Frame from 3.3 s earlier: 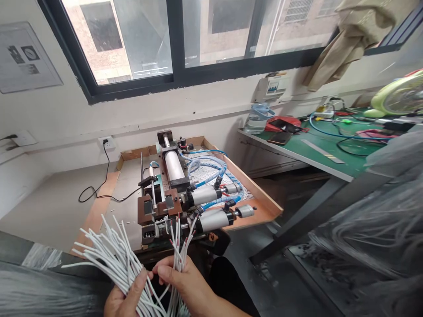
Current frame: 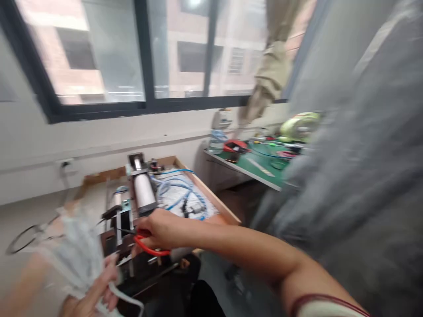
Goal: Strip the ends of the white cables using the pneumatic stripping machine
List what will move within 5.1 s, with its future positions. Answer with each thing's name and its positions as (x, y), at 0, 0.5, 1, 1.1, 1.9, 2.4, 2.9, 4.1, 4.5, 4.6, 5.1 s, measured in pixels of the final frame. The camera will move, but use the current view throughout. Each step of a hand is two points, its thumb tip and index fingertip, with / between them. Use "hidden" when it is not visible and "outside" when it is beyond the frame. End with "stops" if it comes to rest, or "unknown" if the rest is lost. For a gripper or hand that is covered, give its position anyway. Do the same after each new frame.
red-handled scissors: (144, 243) (211, 214) (209, 223) stops
single white cable: hidden hidden outside (126, 316) (127, 293) outside outside hidden hidden hidden hidden
single white cable: hidden hidden hidden hidden hidden hidden hidden (127, 301) (128, 289) (123, 306) hidden
right hand: (137, 246)/(147, 240) (219, 215)/(218, 211) outside outside (129, 294)/(125, 305) outside outside (125, 312)/(128, 316) (124, 302)/(130, 306) outside outside

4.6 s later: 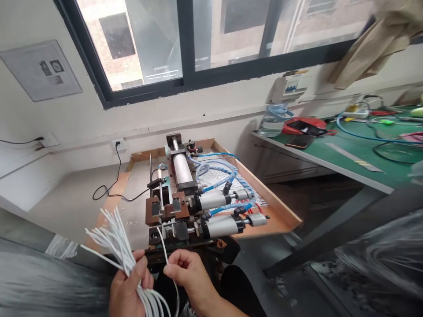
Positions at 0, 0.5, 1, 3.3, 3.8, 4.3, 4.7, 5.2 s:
large bundle of white cables: (122, 249) (131, 253) (121, 252) hidden hidden hidden (132, 256) (129, 253)
single white cable: hidden (165, 288) (170, 244) (195, 251) (198, 254) (179, 279) hidden hidden
single white cable: hidden hidden (140, 238) (170, 254) (172, 259) (164, 271) hidden hidden
left hand: (144, 255)/(143, 252) (148, 262)/(147, 274) (144, 258)/(142, 253) unknown
right hand: (164, 268)/(170, 268) (176, 294)/(174, 298) (172, 248)/(170, 256) (171, 259)/(171, 271) (179, 275)/(177, 285) (176, 296)/(175, 303) (160, 281)/(155, 284) (168, 246)/(165, 255)

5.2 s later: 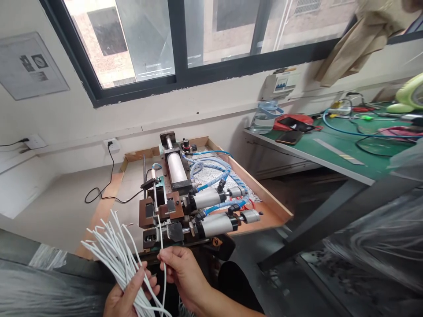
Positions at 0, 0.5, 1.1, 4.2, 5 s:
small bunch of stripped white cables: hidden hidden (179, 245) (178, 245) (178, 255)
right hand: (162, 249)/(160, 259) (159, 247)/(155, 256) (162, 247)/(163, 259) (159, 248)/(160, 253) (157, 263)/(156, 272)

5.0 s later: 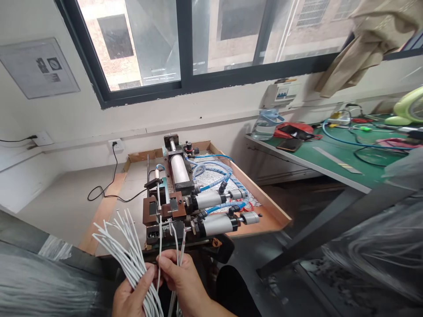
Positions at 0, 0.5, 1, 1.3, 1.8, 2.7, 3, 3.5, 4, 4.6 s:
large bundle of white cables: (131, 257) (124, 257) (116, 260) (118, 268) (118, 272) (109, 267) (112, 267) (117, 266) (113, 264) (113, 263)
small bunch of stripped white cables: (180, 251) (184, 242) (182, 245) (171, 278) (171, 291) (182, 245) (184, 240) (177, 287) (184, 244) (184, 265)
left hand: (152, 268)/(154, 265) (144, 265)/(146, 264) (141, 267)/(142, 264) (141, 269)/(143, 259) (142, 272)/(143, 271) (142, 268)/(137, 269) unknown
right hand: (161, 256)/(158, 266) (164, 244)/(165, 252) (162, 252)/(164, 260) (155, 301)/(157, 313) (155, 314)/(155, 311) (167, 239)/(164, 248) (166, 237)/(164, 246) (159, 293)/(159, 303) (166, 243)/(164, 250) (164, 271)/(166, 285)

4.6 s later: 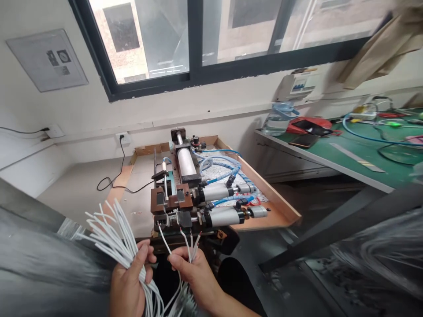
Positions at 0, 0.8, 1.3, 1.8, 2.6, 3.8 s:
large bundle of white cables: (124, 245) (119, 275) (133, 280) (129, 273) (155, 271) (155, 281)
small bunch of stripped white cables: (190, 251) (209, 316) (202, 312) (198, 314) outside outside
left hand: (147, 245)/(148, 243) (137, 271)/(136, 277) (154, 290)/(157, 285) (150, 276)/(150, 275) (178, 291)/(179, 290) (182, 309)/(176, 305)
right hand: (171, 254)/(174, 267) outside outside outside (181, 307)/outside (185, 299)/(184, 301)

